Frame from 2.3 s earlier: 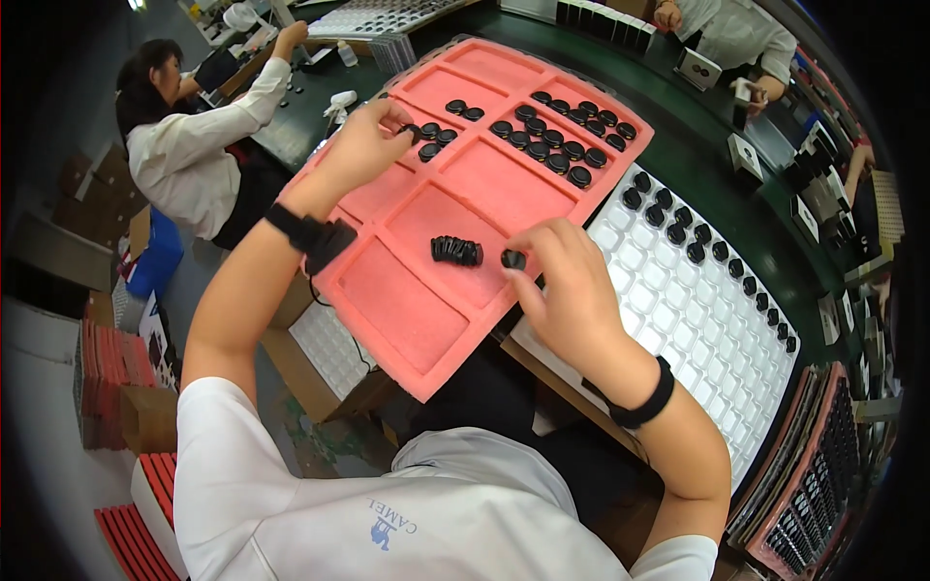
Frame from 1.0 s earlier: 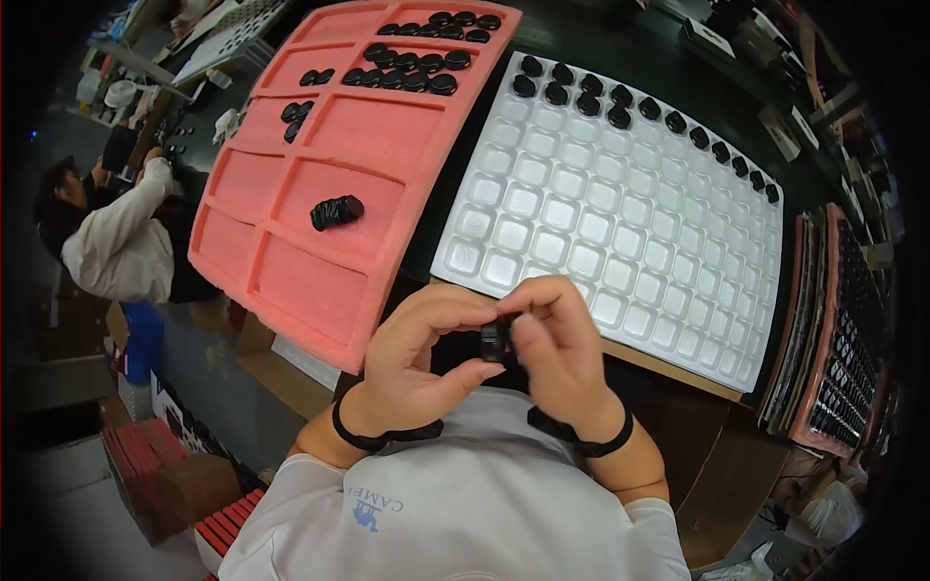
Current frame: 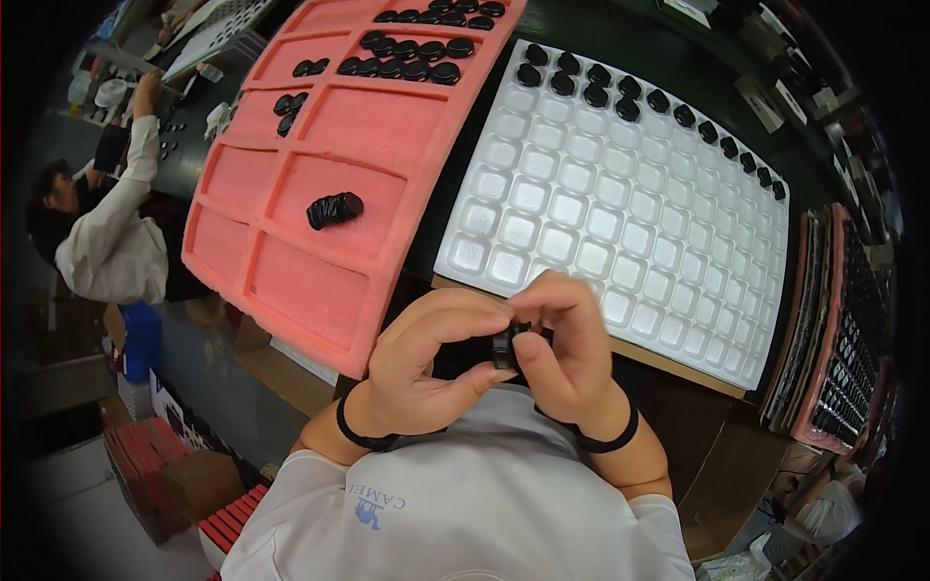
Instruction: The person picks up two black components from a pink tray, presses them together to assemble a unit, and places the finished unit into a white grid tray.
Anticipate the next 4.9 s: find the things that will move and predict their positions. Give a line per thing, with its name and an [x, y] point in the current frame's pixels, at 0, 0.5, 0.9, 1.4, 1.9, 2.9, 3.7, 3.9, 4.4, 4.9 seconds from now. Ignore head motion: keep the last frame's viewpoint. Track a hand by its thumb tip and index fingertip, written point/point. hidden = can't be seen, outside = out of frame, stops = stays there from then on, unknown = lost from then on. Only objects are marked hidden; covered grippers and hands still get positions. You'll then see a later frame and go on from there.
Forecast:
round black base: [501, 350] [502, 354] [502, 347] [543, 268] [659, 125] stops
oval black cap: [516, 344] [519, 348] [521, 343] [555, 265] [662, 121] stops
round black base: [286, 125] [286, 125] [286, 125] [286, 125] [286, 125] [286, 125] [280, 120] [263, 141] [446, 305] [486, 324]
oval black cap: [353, 205] [353, 205] [353, 205] [353, 205] [353, 205] [353, 205] [358, 198] [362, 206] [533, 281] [506, 322]
left hand: [504, 376]/[498, 323] [509, 379]/[500, 325] [508, 380]/[498, 318] [529, 346]/[524, 287] [525, 335]/[536, 291] [409, 413]/[430, 370] [281, 123]/[276, 116] [270, 149]/[272, 128] [438, 319]/[457, 253] [489, 347]/[485, 287]
right hand: [514, 342]/[515, 298] [530, 342]/[528, 299] [525, 361]/[530, 311] [570, 286]/[569, 253] [659, 126]/[669, 119] [382, 213]/[369, 185] [383, 209]/[367, 185] [388, 222]/[371, 192] [555, 277]/[510, 248] [521, 319]/[515, 279]

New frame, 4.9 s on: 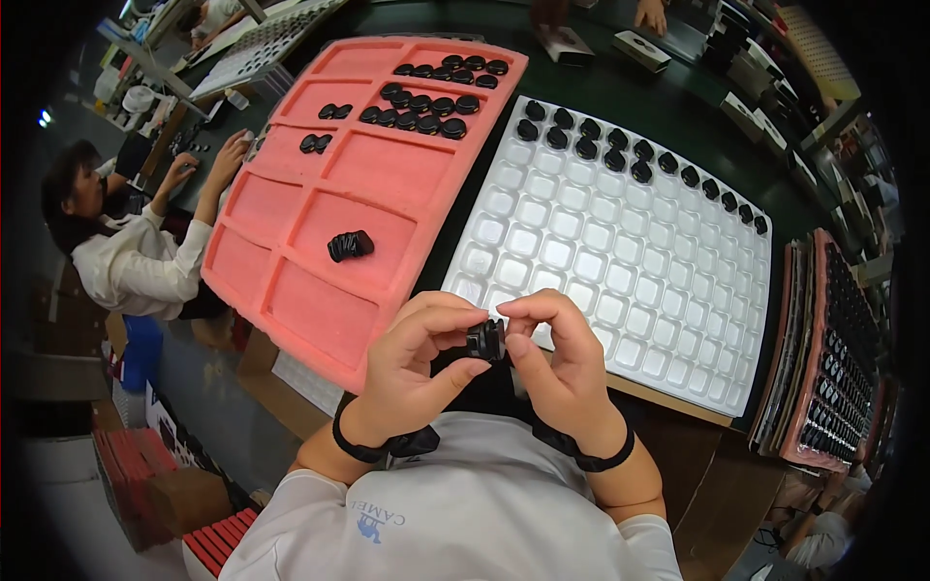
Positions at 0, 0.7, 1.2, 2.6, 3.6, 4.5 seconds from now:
round black base: [480, 341] [481, 351] [483, 358] [669, 188] stops
oval black cap: [496, 340] [495, 348] [496, 354] [673, 184] stops
round black base: [308, 144] [308, 144] [308, 144] [308, 144] [308, 144] [279, 223]
left hand: [482, 366]/[480, 314] [485, 376]/[481, 328] [487, 382]/[484, 329] [448, 387]/[450, 345] [294, 150]/[292, 146] [278, 224]/[290, 195]
right hand: [510, 343]/[506, 309] [514, 335]/[503, 315] [517, 338]/[502, 315] [673, 189]/[680, 180] [401, 269]/[381, 243] [390, 269]/[371, 253]

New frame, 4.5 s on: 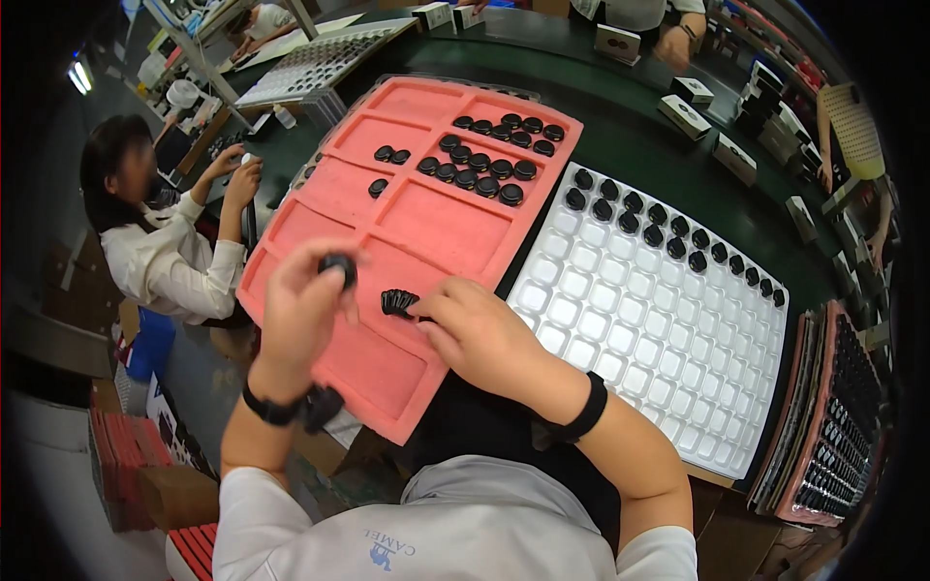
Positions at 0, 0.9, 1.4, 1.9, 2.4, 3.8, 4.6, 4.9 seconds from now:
round black base: [337, 270] [536, 423] [537, 431] [533, 429] [533, 427] [714, 272] stops
oval black cap: [420, 314] [580, 423] [579, 428] [565, 426] [548, 428] [717, 268] stops
left hand: [336, 271]/[348, 242] [537, 444]/[534, 397] [533, 452]/[538, 409] [528, 451]/[532, 408] [527, 450]/[531, 405] [539, 425]/[552, 392] [491, 492]/[518, 454] [376, 253]/[381, 236]
right hand: [440, 327]/[423, 310] [595, 395]/[568, 397] [576, 411]/[559, 398] [559, 415]/[550, 396] [570, 419]/[560, 390] [718, 273]/[724, 264] [463, 326]/[449, 293] [422, 321]/[418, 293]

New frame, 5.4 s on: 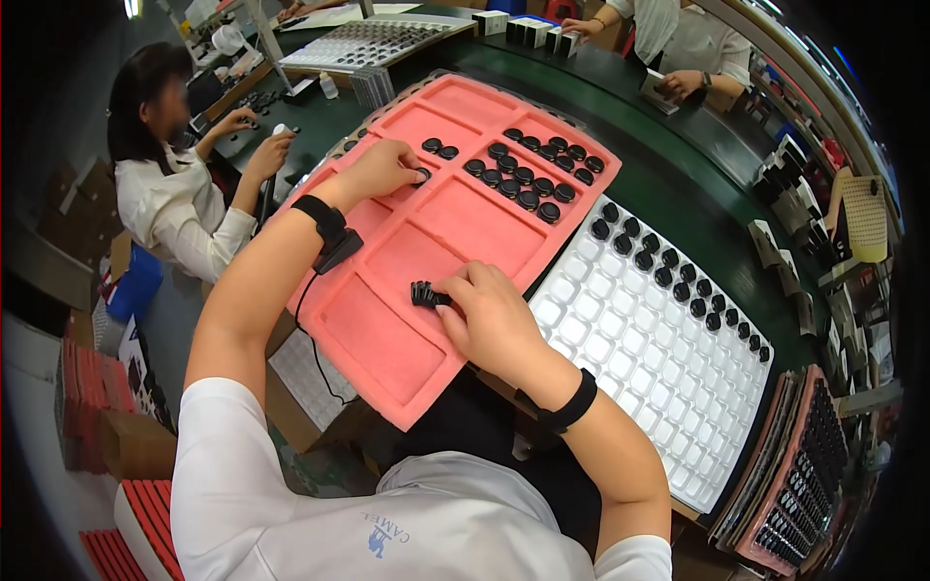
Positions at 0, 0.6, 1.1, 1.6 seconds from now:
round black base: [421, 174] [465, 376] [536, 413] [543, 428]
oval black cap: [442, 299] [557, 391] [586, 417] [555, 429]
left hand: [417, 176]/[412, 171] [462, 387]/[483, 349] [528, 427]/[540, 387] [535, 450]/[543, 404]
right hand: [454, 306]/[444, 288] [576, 368]/[538, 371] [601, 405]/[577, 393] [573, 417]/[563, 398]

